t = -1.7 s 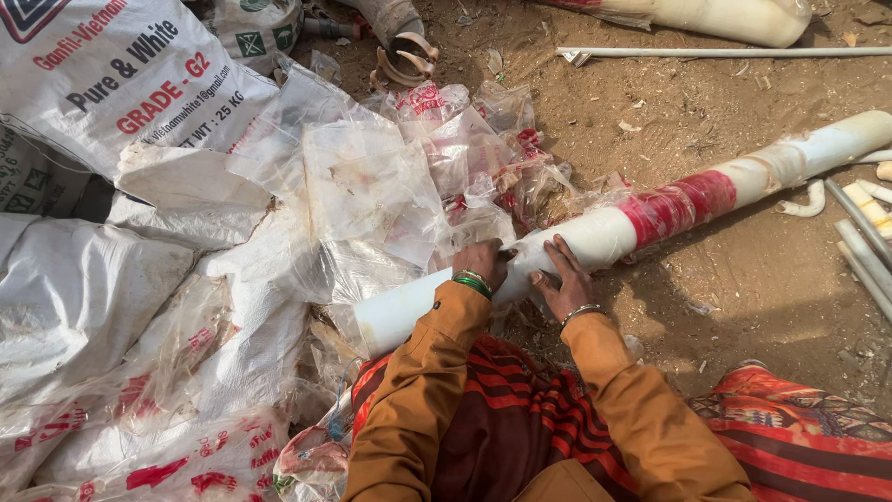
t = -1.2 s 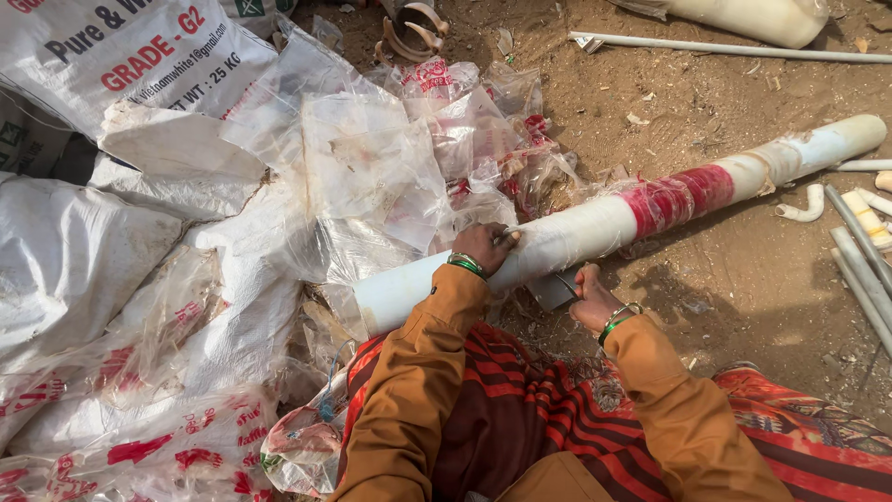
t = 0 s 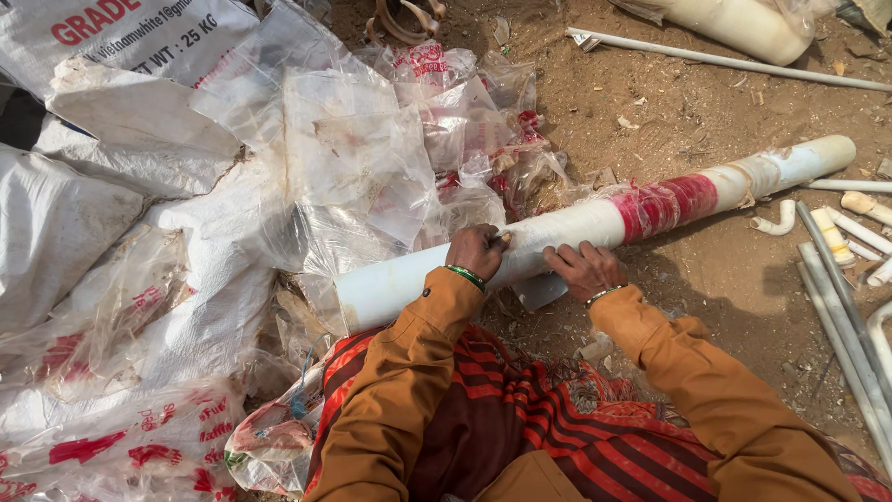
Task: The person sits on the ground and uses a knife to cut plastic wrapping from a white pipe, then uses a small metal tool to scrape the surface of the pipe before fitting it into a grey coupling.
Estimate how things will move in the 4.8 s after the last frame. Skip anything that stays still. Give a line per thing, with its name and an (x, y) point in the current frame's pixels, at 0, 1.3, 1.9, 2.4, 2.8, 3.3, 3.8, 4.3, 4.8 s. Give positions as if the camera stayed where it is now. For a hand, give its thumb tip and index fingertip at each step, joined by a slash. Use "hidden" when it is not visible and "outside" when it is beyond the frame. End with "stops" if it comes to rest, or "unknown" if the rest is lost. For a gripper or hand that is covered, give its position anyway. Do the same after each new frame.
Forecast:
long white pipe with red band: (604, 220) (610, 216) (610, 219) (618, 232) (609, 222) (616, 219) (597, 220) (589, 220) (591, 217)
small knife with wooden handle: (546, 252) (539, 252) (527, 258) (556, 280) (618, 265) (574, 296) (539, 263) (546, 254) (534, 257)
left hand: (507, 239)/(499, 243) (503, 234)/(494, 242) (502, 233)/(494, 237) (508, 244)/(503, 224) (511, 237)/(490, 247) (515, 238)/(497, 247) (505, 230)/(489, 246) (501, 227)/(488, 243) (500, 221)/(489, 238)
right hand: (571, 263)/(556, 252) (567, 254)/(554, 249) (565, 263)/(549, 256) (561, 271)/(559, 266) (619, 239)/(613, 244) (573, 266)/(568, 270) (535, 276)/(534, 272) (556, 267)/(539, 255) (555, 264)/(541, 253)

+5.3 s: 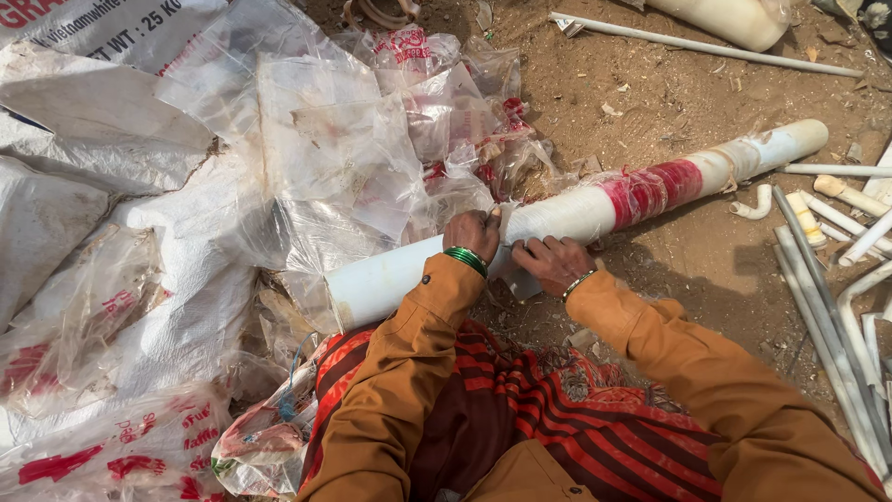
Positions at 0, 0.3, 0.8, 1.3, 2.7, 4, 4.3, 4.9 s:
long white pipe with red band: (594, 206) (596, 207) (607, 216) (606, 217) (615, 222) (683, 220) (798, 310) outside
small knife with wooden handle: (513, 247) (569, 234) (537, 255) (554, 248) hidden hidden (548, 386) hidden
left hand: (497, 213)/(488, 230) (498, 211)/(486, 230) (497, 220)/(483, 242) (488, 220)/(474, 243) (489, 222)/(481, 219) (357, 236)/(353, 197) (447, 355)/(448, 311) outside
right hand: (547, 256)/(533, 249) (579, 247)/(566, 234) (561, 265)/(550, 253) (568, 264)/(561, 251) (525, 242)/(535, 225) (594, 268)/(561, 271) (600, 335)/(556, 313) (848, 464)/(771, 426)

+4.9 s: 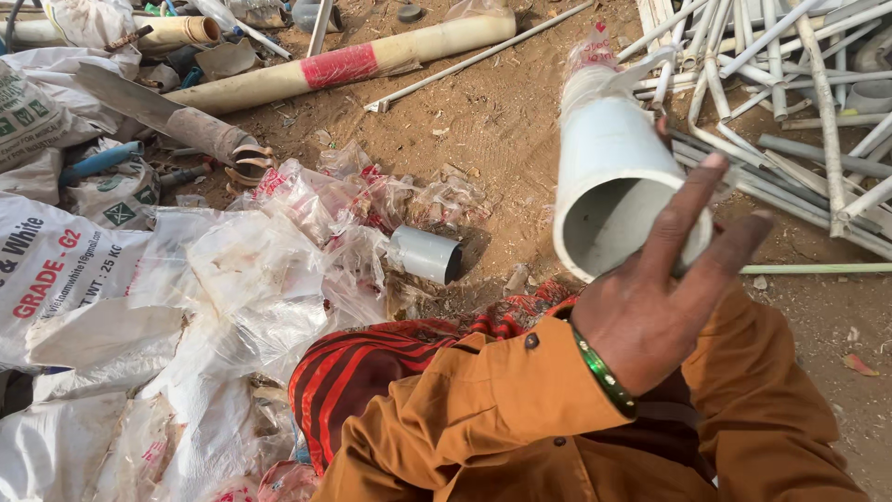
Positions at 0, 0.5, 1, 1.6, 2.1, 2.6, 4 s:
long white pipe with red band: (599, 86) (682, 110) (660, 185) (622, 240) (633, 251) (631, 247) (628, 242)
short grey pipe coupling: (425, 254) (425, 254) (425, 254) (419, 238) (444, 234) (564, 206) (550, 212)
left hand: (688, 278)/(747, 230) outside (772, 386)/(804, 389) (433, 238)/(390, 229) (454, 223)/(406, 254) (573, 213)/(520, 203) (643, 205)/(603, 176)
right hand: (631, 192)/(590, 211) (768, 240)/(728, 258) (745, 328)/(729, 327) (666, 354)/(673, 342) (669, 368)/(678, 335) (677, 341)/(676, 332) (636, 250)/(631, 248)

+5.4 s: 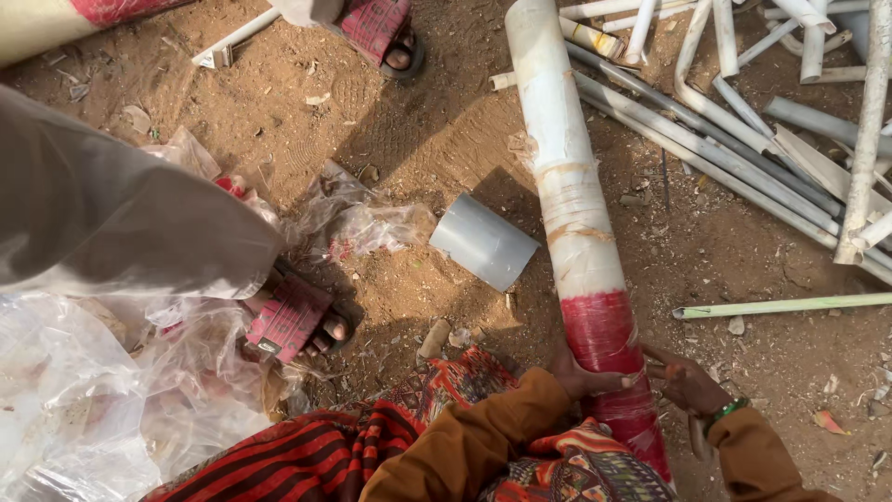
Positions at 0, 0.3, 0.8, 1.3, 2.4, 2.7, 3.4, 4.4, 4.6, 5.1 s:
long white pipe with red band: (623, 411) (638, 431) (638, 434) (633, 418) (624, 418) (615, 416) (588, 372) (589, 380) (589, 375) (595, 369)
short grey pipe coupling: (484, 243) (484, 243) (517, 255) (529, 241) (505, 221) stops
small knife with wooden handle: (695, 430) hidden hidden hidden hidden (693, 361) (606, 347) (581, 238) (567, 223) (569, 194)
left hand: (625, 384)/(609, 328) (590, 368)/(584, 342) (496, 274)/(482, 268) (523, 258)/(505, 249) (531, 175)/(522, 187) (505, 188)/(500, 200) (487, 206)/(467, 167) (528, 203)/(518, 192) (528, 200)/(520, 194) (523, 193)/(525, 189)
right hand: (667, 357)/(636, 351) (669, 326)/(606, 330) (657, 330)/(613, 336) (647, 333)/(614, 335) (632, 310)/(624, 323) (792, 281)/(743, 281) (618, 307)/(622, 291) (568, 214)/(563, 203) (558, 208)/(555, 213) (561, 192)/(570, 188)

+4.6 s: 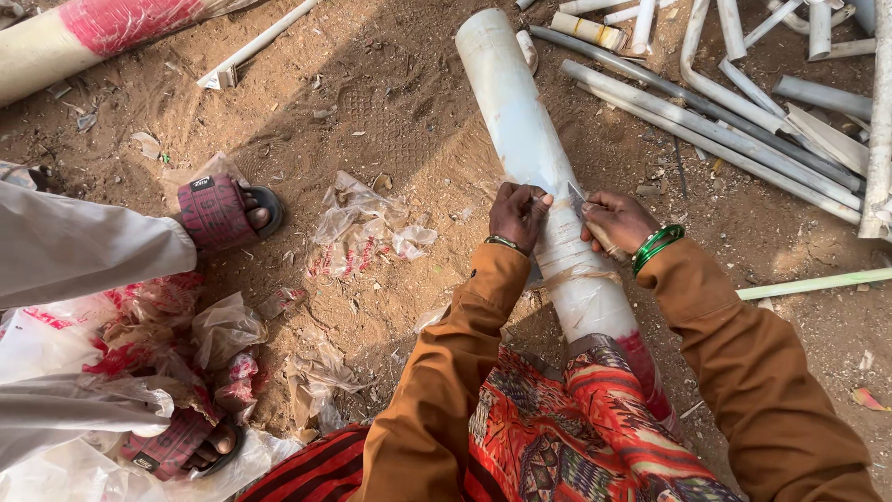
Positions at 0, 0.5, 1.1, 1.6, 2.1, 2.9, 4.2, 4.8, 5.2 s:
long white pipe with red band: (634, 379) (636, 370) (628, 362) (612, 339) (611, 334) (610, 330) (614, 339) (617, 340) (622, 345)
small knife with wooden handle: (592, 223) (593, 193) (581, 210) (586, 215) (581, 214) hidden (567, 191) (597, 191) (596, 187)
left hand: (550, 204)/(541, 198) (541, 194)/(542, 191) (539, 198)/(541, 189) (536, 200)/(541, 191) (534, 197)/(541, 190) (553, 196)/(548, 189) (544, 199)/(539, 200) (561, 208)/(548, 190) (556, 215)/(550, 214)
right hand: (583, 209)/(579, 214) (585, 193)/(594, 187) (590, 212)/(585, 207) (606, 221)/(583, 209) (600, 217)/(581, 204) (593, 214)/(577, 199) (587, 200)/(571, 192) (592, 203)/(596, 181) (565, 198)/(596, 186)

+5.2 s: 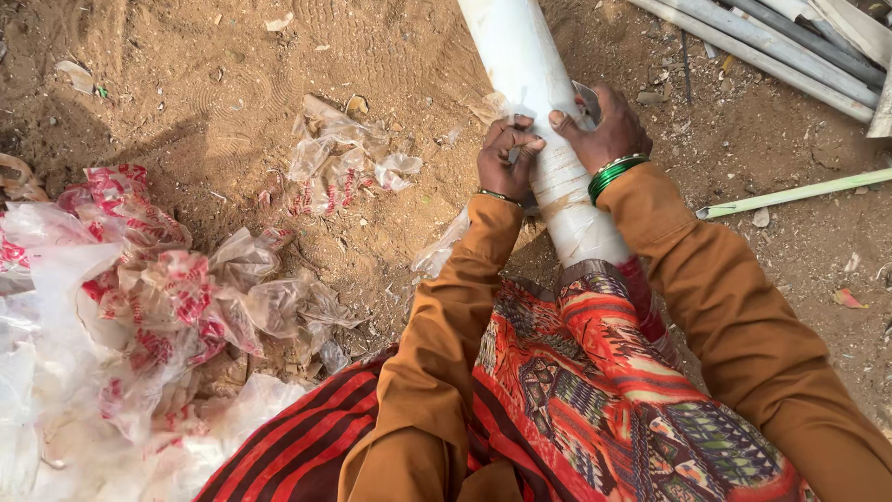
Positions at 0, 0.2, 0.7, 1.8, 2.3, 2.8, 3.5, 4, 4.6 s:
long white pipe with red band: (613, 279) (604, 274) (603, 263) stops
small knife with wooden handle: (585, 109) (588, 108) (585, 115) (553, 114) (551, 114) (580, 112) (558, 126) (567, 150) (567, 139)
left hand: (541, 145)/(535, 145) (539, 162)/(535, 164) (542, 171)/(523, 152) (530, 123)/(529, 121) (527, 122)/(527, 120) (542, 134)/(535, 122) (527, 122)/(528, 123) stops
right hand: (550, 125)/(584, 108) (553, 122)/(586, 106) (565, 120)/(588, 111) (561, 125)/(571, 115) (558, 124)/(565, 116) (587, 131)/(591, 117) (569, 137)/(572, 138) (573, 154)/(576, 147) (574, 150)/(576, 142)

